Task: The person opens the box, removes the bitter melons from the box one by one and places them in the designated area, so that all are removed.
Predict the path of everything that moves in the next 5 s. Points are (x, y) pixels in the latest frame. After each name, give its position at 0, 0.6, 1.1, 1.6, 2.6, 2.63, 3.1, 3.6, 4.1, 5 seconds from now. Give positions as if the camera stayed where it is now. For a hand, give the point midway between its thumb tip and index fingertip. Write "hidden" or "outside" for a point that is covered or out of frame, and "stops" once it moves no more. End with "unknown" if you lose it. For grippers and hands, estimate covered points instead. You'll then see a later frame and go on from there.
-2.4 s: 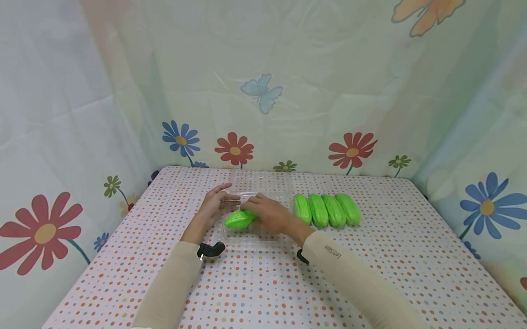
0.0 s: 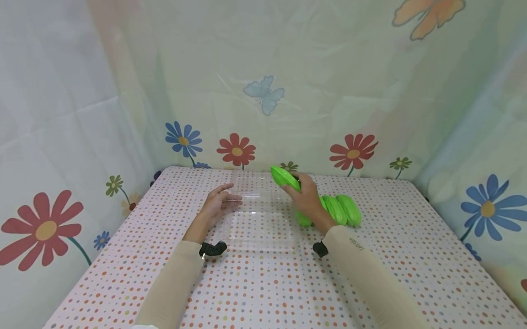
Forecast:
green bitter melon: (286, 179) (300, 179) (310, 178) (327, 179) (355, 178) (356, 178) (369, 183) (367, 191) (366, 203) (362, 207)
right hand: (298, 179) (312, 179) (323, 178) (339, 179) (370, 178) (371, 178) (384, 183) (381, 195) (379, 206) (379, 201)

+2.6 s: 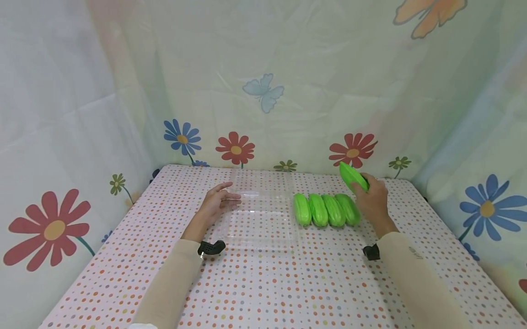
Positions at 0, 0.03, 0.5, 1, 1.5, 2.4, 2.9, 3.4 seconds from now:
green bitter melon: (354, 177) (355, 177) (368, 183) (366, 190) (365, 202) (361, 206) stops
right hand: (369, 177) (371, 177) (383, 183) (380, 194) (378, 205) (378, 200) stops

